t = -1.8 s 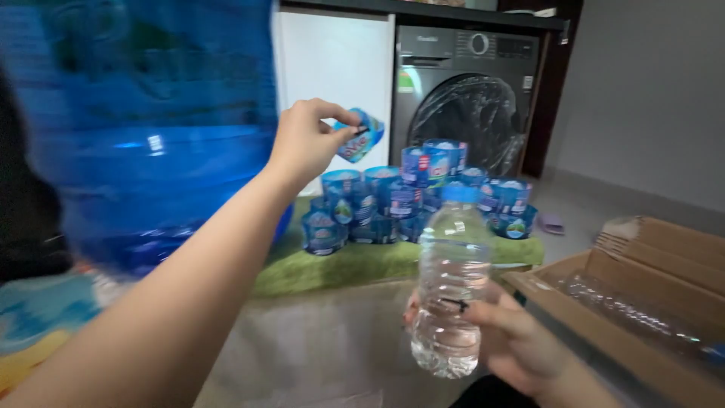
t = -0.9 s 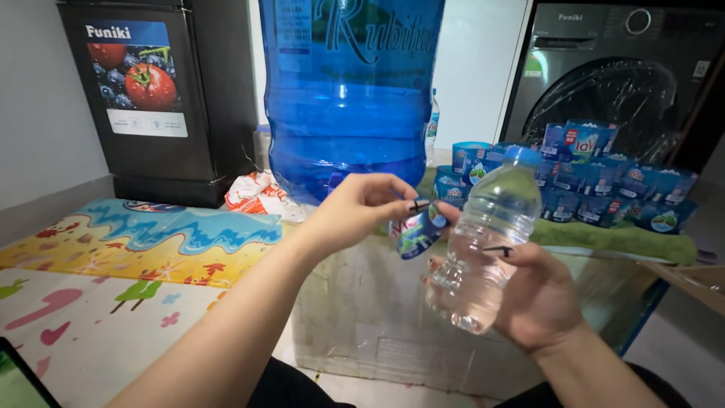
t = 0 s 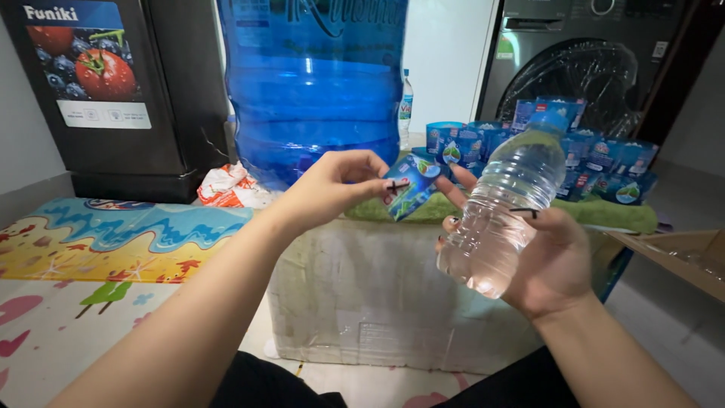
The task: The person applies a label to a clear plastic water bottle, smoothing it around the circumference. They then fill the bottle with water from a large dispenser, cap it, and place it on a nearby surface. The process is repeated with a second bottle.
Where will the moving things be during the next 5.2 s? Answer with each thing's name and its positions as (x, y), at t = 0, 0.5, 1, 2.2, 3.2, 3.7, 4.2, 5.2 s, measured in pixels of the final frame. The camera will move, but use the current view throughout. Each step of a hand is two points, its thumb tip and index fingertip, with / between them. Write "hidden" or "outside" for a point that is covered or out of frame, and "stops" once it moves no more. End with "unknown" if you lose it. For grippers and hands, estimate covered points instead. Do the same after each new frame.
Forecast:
clear plastic water bottle: (506, 204) (505, 209) (492, 227) (506, 203) (523, 217) (531, 229) (524, 226) (501, 220)
blue LaVie label: (411, 185) (425, 196) (407, 193) (433, 213) (425, 193) (413, 210) (423, 192) (418, 186)
left hand: (392, 184)/(390, 190) (410, 190)/(407, 212) (392, 192)/(397, 193) (407, 194)/(409, 195) (408, 177)/(407, 183) (403, 183)/(410, 193) (414, 172)/(420, 171) (402, 168)/(403, 174)
right hand: (536, 214)/(453, 173) (537, 197)/(449, 173) (502, 212)/(460, 209) (507, 193)/(454, 194) (561, 135)/(487, 169) (505, 164)/(461, 183) (481, 177)/(449, 182) (456, 165)/(463, 222)

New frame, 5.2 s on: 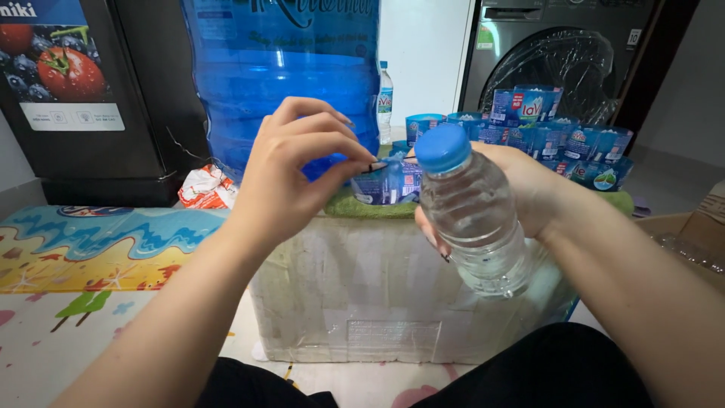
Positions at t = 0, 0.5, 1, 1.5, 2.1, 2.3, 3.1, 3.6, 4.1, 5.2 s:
clear plastic water bottle: (473, 213) (471, 207) (471, 205) (489, 203) (454, 215) (444, 206) (369, 195) (386, 200) (393, 201) (395, 198)
blue LaVie label: (387, 181) (383, 175) (380, 168) (393, 159) (440, 215) (401, 218) (461, 185) (450, 212) (437, 197) (433, 192)
left hand: (368, 163)/(370, 169) (351, 154)/(355, 154) (335, 138)/(337, 133) (331, 145)/(337, 137) (441, 243)/(442, 264) (426, 228)/(427, 240) (371, 198)/(398, 193) (357, 167)/(403, 192) (377, 173)/(405, 192) (370, 178)/(401, 196)
right hand: (427, 158)/(435, 217) (422, 148)/(438, 190) (437, 182)/(420, 200) (480, 155)/(454, 177) (435, 162)/(417, 182) (430, 151)/(415, 168) (484, 136)/(479, 139) (434, 151)/(423, 151) (423, 155)/(425, 156) (425, 161)/(425, 161)

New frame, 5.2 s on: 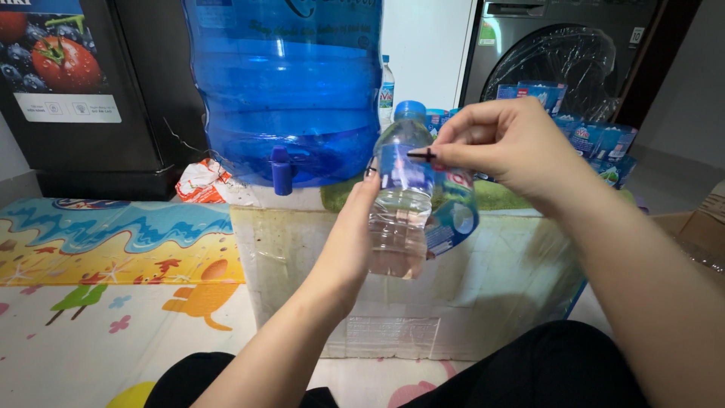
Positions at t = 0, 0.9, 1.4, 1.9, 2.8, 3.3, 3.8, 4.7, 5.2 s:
clear plastic water bottle: (401, 193) (398, 185) (387, 206) (390, 210) (399, 190) (383, 185) (372, 191) (353, 194) (349, 195)
blue LaVie label: (439, 187) (418, 156) (405, 184) (405, 190) (406, 190) (395, 177) (386, 172) (359, 162) (355, 161)
left hand: (376, 171)/(406, 191) (368, 163)/(429, 183) (379, 203)/(411, 217) (386, 216)/(422, 233) (422, 226)/(396, 197) (408, 213)/(392, 206) (391, 200)/(392, 205) (321, 207)/(381, 191) (306, 204)/(371, 183)
right hand: (432, 155)/(432, 155) (442, 155)/(452, 158) (424, 176)/(387, 154) (410, 181)/(400, 164) (396, 170)/(397, 154) (432, 180)/(428, 173) (444, 174)/(440, 165) (397, 161)/(396, 171) (388, 158)/(389, 173)

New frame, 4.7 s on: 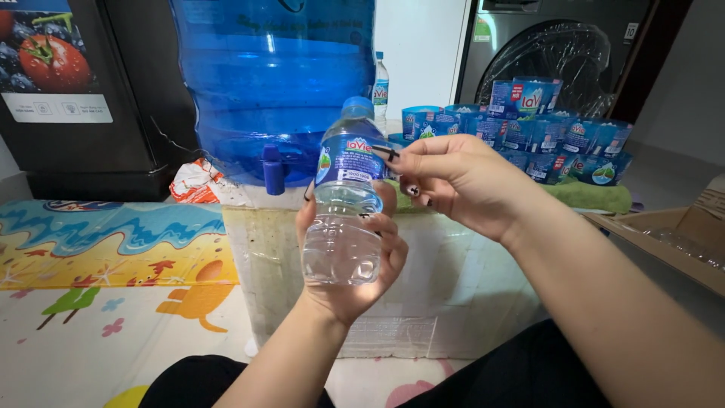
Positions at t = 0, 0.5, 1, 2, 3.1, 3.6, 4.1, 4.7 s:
clear plastic water bottle: (347, 195) (343, 195) (342, 197) (334, 219) (385, 206) (385, 211) (381, 206) (386, 210)
blue LaVie label: (352, 162) (348, 161) (348, 163) (345, 192) (385, 190) (386, 195) (383, 189) (385, 194)
left hand: (314, 208)/(376, 191) (298, 205)/(365, 184) (297, 205)/(362, 185) (295, 219)/(347, 202) (416, 178)/(401, 169) (428, 191)/(404, 169) (424, 205)/(368, 163) (425, 204)/(408, 177)
right hand: (391, 161)/(390, 171) (381, 158)/(383, 173) (375, 159)/(381, 177) (365, 197)/(376, 158) (399, 150)/(396, 148) (383, 173)/(393, 167) (385, 154)/(392, 160) (382, 188)/(396, 172)

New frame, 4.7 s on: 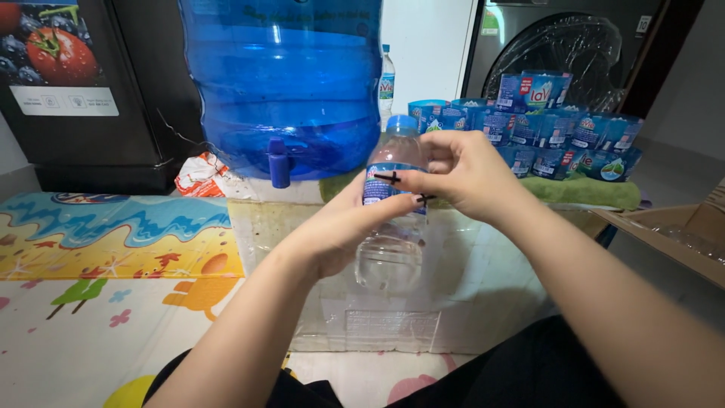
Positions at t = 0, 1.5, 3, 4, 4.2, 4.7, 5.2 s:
clear plastic water bottle: (393, 204) (430, 100) outside (410, 77) (411, 79) stops
blue LaVie label: (393, 188) (428, 74) (448, 1) (410, 78) (411, 81) (413, 78) (413, 88)
left hand: (434, 198)/(416, 170) (484, 114)/(457, 141) (460, 31)/(423, 26) (411, 99)/(410, 107) (411, 103)/(411, 105) (410, 93)/(409, 102) (551, 42)/(552, 39)
right hand: (389, 181)/(404, 166) (468, 82)/(449, 63) outside (416, 43)/(417, 44) (415, 49)/(419, 31) (434, 38)/(430, 35) (583, 43)/(578, 41)

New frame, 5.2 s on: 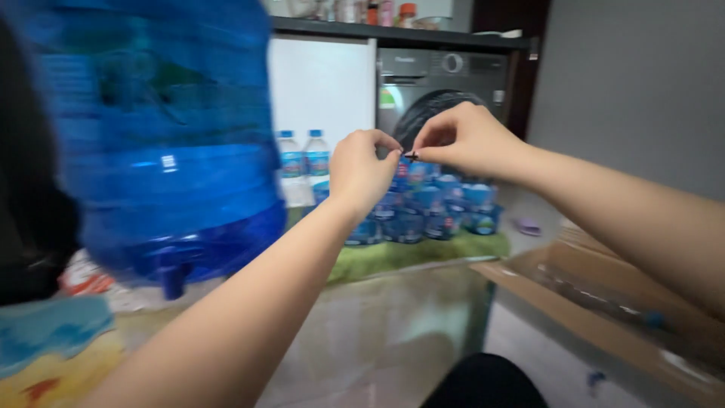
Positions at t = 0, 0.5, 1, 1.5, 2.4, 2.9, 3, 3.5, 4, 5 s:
clear plastic water bottle: (591, 295) (591, 295) (601, 301) (589, 280) (329, 270) (311, 285) (316, 282) (347, 313) (346, 343) (163, 352)
blue bottle cap: (654, 320) (654, 320) (665, 322) (680, 326) (278, 191) (266, 216) (261, 225) (263, 278) (259, 281) (249, 287)
left hand: (394, 153)/(397, 148) (595, 213)/(598, 217) (561, 306)/(560, 293) (557, 249)/(542, 237) (266, 191)/(296, 188) (266, 206)/(266, 199) (270, 212)/(264, 209) (268, 279)/(265, 267) (289, 268)/(278, 270) (183, 342)/(154, 318)
right hand: (417, 155)/(414, 152) (629, 235)/(619, 229) (614, 311)/(605, 302) (579, 254)/(571, 281) (340, 222)/(278, 257) (306, 262)/(304, 256) (291, 288)/(321, 242) (328, 309)/(358, 267) (333, 346)/(351, 306) (164, 385)/(183, 328)

